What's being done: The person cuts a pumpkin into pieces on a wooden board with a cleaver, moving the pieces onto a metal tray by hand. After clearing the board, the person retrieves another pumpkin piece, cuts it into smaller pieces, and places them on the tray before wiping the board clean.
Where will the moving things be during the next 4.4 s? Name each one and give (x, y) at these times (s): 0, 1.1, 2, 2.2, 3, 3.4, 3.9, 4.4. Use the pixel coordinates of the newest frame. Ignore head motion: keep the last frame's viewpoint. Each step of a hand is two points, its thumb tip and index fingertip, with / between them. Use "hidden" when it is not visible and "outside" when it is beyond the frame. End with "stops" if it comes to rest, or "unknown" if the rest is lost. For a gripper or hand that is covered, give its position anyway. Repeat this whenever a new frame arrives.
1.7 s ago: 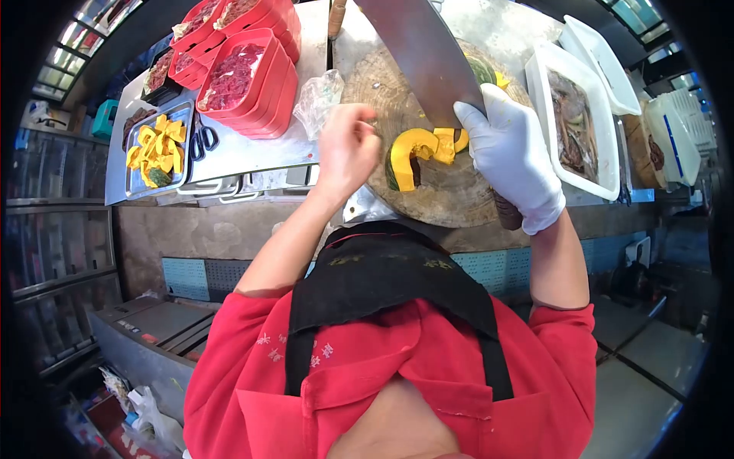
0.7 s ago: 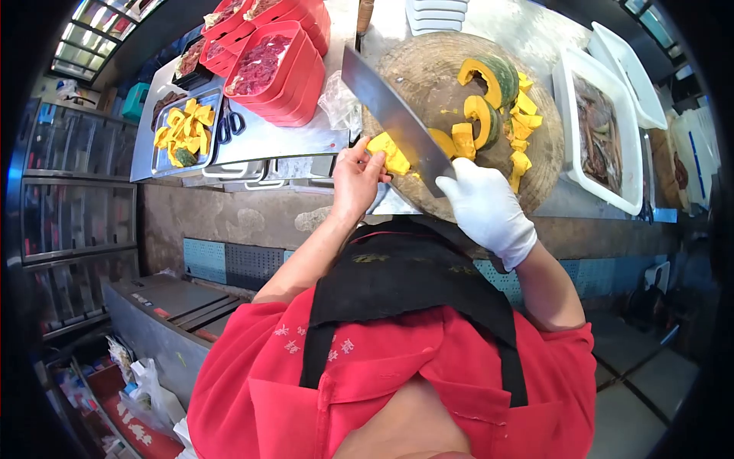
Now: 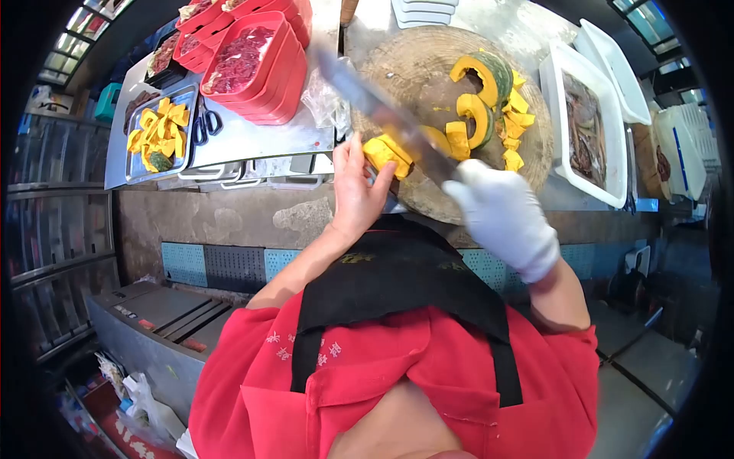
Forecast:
steel cleaver: (396, 124) (452, 160) (478, 211) (475, 243) (257, 173) (199, 152) (544, 218) (491, 117)
curved pumpkin slice: (387, 155) (368, 87) hidden hidden hidden hidden hidden hidden
cut pumpkin pieces: (447, 140) (447, 140) (447, 140) (447, 140) (213, 138) hidden hidden hidden
curved pumpkin slice: (476, 117) (476, 117) (476, 117) (476, 117) (476, 117) (476, 117) (483, 129) (421, 119)
left hand: (388, 165)/(358, 130) (371, 88)/(370, 93) (210, 111)/(199, 99) (401, 160)/(426, 125) (239, 137)/(212, 122) (136, 112)/(125, 120) (471, 117)/(494, 110) (422, 144)/(407, 110)
right hand: (459, 185)/(469, 187) (467, 217)/(466, 224) (455, 270)/(447, 282) (450, 298)/(444, 306) (282, 221)/(285, 221) (230, 187)/(238, 180) (504, 284)/(500, 290) (504, 194)/(514, 202)

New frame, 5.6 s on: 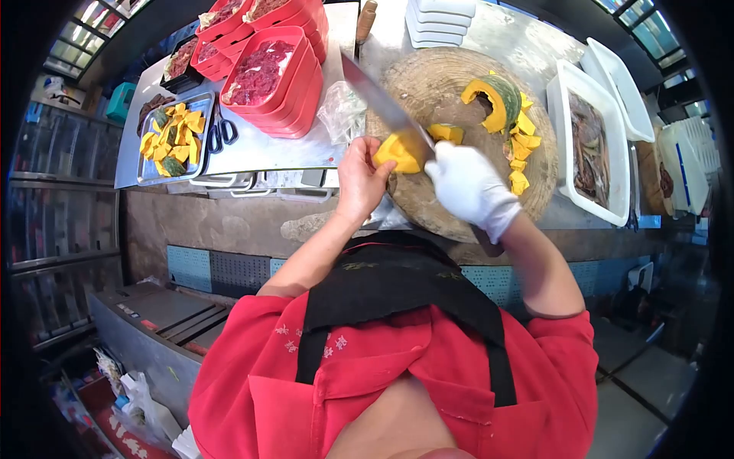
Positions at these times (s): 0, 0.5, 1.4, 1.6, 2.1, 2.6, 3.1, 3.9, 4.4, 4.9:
steel cleaver: (396, 117) (471, 159) (242, 165) (172, 156) (323, 144) (571, 242) (561, 177) (521, 129) (521, 135) (505, 136)
curved pumpkin slice: (398, 151) (416, 151) (203, 153) (149, 143) hidden hidden hidden hidden hidden hidden
large green-skinned pumpkin chunk: (494, 100) (494, 100) (494, 100) (494, 100) (494, 100) (499, 102) (463, 122) (416, 111) (427, 113) (464, 148)
left hand: (389, 162)/(378, 148) (420, 172)/(414, 118) (207, 148)/(184, 149) (156, 135)/(146, 142) (177, 65)/(175, 63) (499, 73)/(510, 87) (457, 128)/(458, 109) (399, 97)/(420, 106) (407, 98)/(425, 107) (482, 149)/(488, 134)
right hand: (434, 161)/(446, 163) (495, 230)/(499, 232) (278, 205)/(279, 204) (192, 174)/(201, 176) (353, 212)/(362, 217) (545, 295)/(541, 301) (553, 244)/(550, 246) (525, 199)/(526, 204) (519, 198)/(522, 210) (506, 190)/(506, 204)

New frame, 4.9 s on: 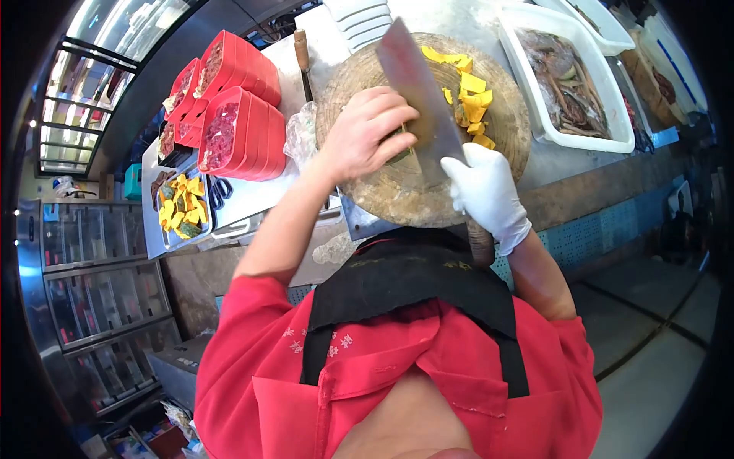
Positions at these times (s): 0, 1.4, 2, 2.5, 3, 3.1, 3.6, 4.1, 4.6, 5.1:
steel cleaver: (424, 109) (415, 84) (362, 100) (353, 30) (372, 119) (369, 122) (416, 126) (337, 124) (305, 84) (324, 119)
large green-skinned pumpkin chunk: (393, 138) (364, 133) (361, 136) (369, 132) (371, 139) (371, 141) (354, 159) (355, 165) (360, 161) (352, 183)
left hand: (404, 132)/(404, 115) (326, 125)/(348, 122) (345, 139)/(338, 137) (359, 139)/(340, 119) (366, 148)/(337, 136) (376, 140)/(343, 125) (334, 158)/(329, 133) (356, 171)/(332, 160) (342, 173)/(334, 150) (340, 193)/(333, 185)
right hand: (447, 163)/(455, 176) (458, 156)/(468, 161) (422, 133)/(429, 124) (421, 78)/(420, 69) (419, 168)/(433, 164) (415, 167)/(427, 163) (447, 163)/(456, 167) (374, 145)/(385, 139) (346, 124)/(358, 112) (371, 140)/(385, 147)

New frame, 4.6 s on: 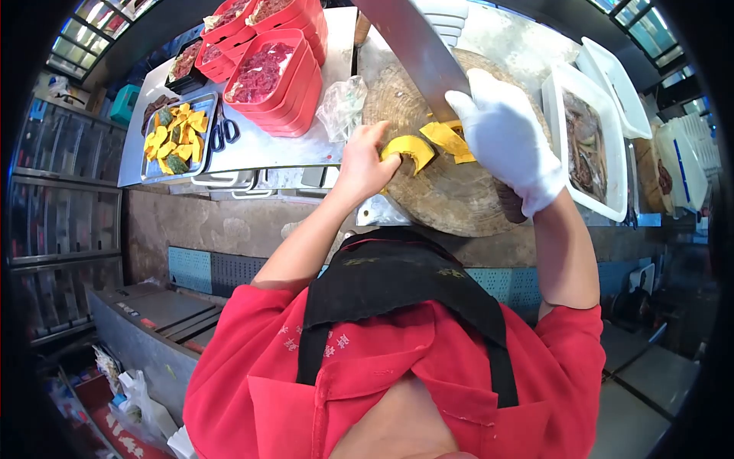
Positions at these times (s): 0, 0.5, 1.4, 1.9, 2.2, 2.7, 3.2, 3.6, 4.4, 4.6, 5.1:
steel cleaver: (424, 57) (414, 97) (495, 200) (301, 173) (167, 158) (189, 136) (311, 117) (542, 190) (415, 102) (464, 88) (505, 139)
large green-skinned pumpkin chunk: (407, 150) (390, 167) (403, 140) (241, 170) (158, 155) (153, 160) hidden hidden hidden hidden hidden
curved pumpkin slice: (445, 137) (445, 137) (445, 137) (445, 137) (445, 137) (445, 137) (445, 137) (482, 135) (419, 150) (433, 151) (438, 163)
left hand: (386, 155)/(385, 129) (376, 174)/(372, 164) (408, 171)/(411, 142) (244, 169)/(237, 159) (145, 153)/(144, 150) (148, 155)/(131, 168) (140, 112)/(135, 113) (466, 125)/(473, 103) (424, 163)/(405, 147) (419, 172)/(407, 148) (420, 167)/(427, 152)
right hand: (449, 112)/(459, 106) (456, 136)/(461, 146) (515, 252)/(515, 259) (347, 223)/(351, 226) (183, 170)/(189, 172) (206, 159)/(212, 161) (340, 193)/(345, 192) (515, 258)/(512, 264) (443, 150)/(451, 152) (488, 152)/(491, 159) (510, 191)/(505, 197)

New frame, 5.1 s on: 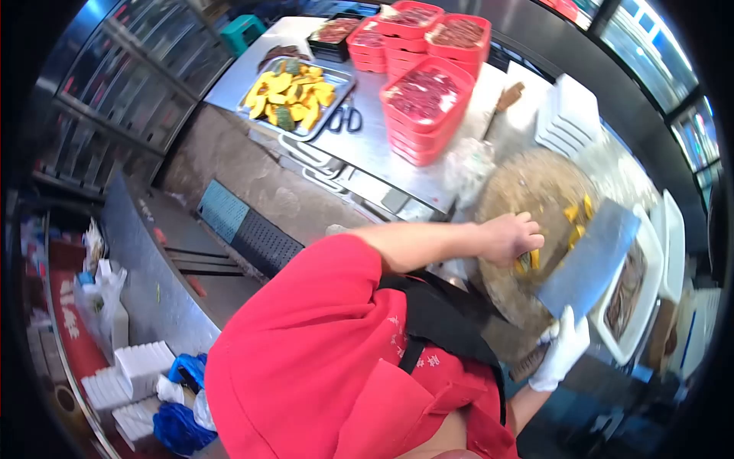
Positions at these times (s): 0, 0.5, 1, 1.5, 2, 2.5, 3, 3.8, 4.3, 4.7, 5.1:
steel cleaver: (587, 266) (577, 241) (596, 323) (576, 273) (548, 219) (623, 236) (591, 256) (591, 216) (604, 292) (559, 356) (559, 319)
yellow pumpkin wedge: (586, 248) (586, 248) (586, 248) (550, 240) (528, 242) (557, 247) (551, 268) (448, 215) hidden hidden hidden
pile of pumpkin scraps: (578, 220) (578, 220) (578, 220) (578, 220) (578, 220) (578, 220) (578, 220) (578, 220) (578, 220) (578, 220) (561, 276)
left hand: (514, 254)/(526, 246) (314, 90)/(304, 83) (580, 210)/(579, 196) (536, 247)/(528, 230) (519, 251)/(522, 232) (532, 264)/(544, 256) (537, 270)/(551, 269) (454, 213)/(459, 202) (298, 55)/(284, 53) (560, 196)/(559, 168) (555, 281)/(589, 261)
right hand: (572, 307)/(565, 310) (565, 282)/(556, 288) (561, 356)/(551, 361) (548, 325)/(546, 333) (547, 266)/(550, 272) (610, 287)/(611, 290) (588, 304)/(593, 309) (596, 267)/(596, 272) (582, 341)/(575, 350) (536, 386)/(530, 392) (538, 348)/(533, 352)

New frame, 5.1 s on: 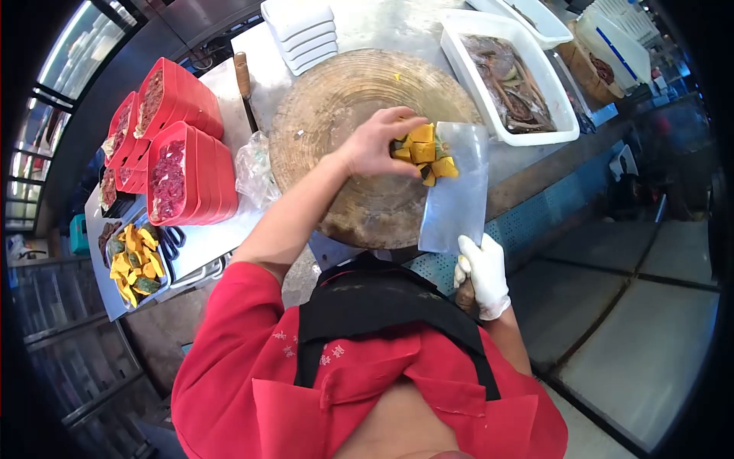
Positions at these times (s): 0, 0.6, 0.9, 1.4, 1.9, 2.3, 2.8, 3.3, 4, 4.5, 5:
steel cleaver: (455, 195) (406, 188) (370, 211) (226, 309) (155, 379) (125, 390) (116, 398) (123, 413) (133, 429) (118, 431) (131, 426)
pile of pumpkin scraps: (424, 151) (396, 136) (342, 162) (201, 274) (140, 379) (119, 398) (113, 409) (126, 424) (142, 438) hidden hidden
left hand: (412, 172)/(426, 118) (421, 168)/(403, 120) (375, 183)/(340, 146) (216, 290)/(173, 289) (140, 374)/(130, 384) (119, 386)/(116, 397) (112, 396)/(112, 405) (126, 415)/(132, 424) (121, 419)/(127, 427) (141, 449)/(148, 450) (146, 360)/(152, 363)
right hand: (464, 239)/(463, 247) (425, 217)/(427, 223) (395, 235)/(396, 239) (256, 326)/(261, 324) (162, 379)/(165, 377) (125, 387)/(128, 384) (114, 395)/(114, 393) (120, 410)/(120, 408) (122, 419)/(124, 419) (105, 416)/(106, 416) (124, 422)/(124, 421)

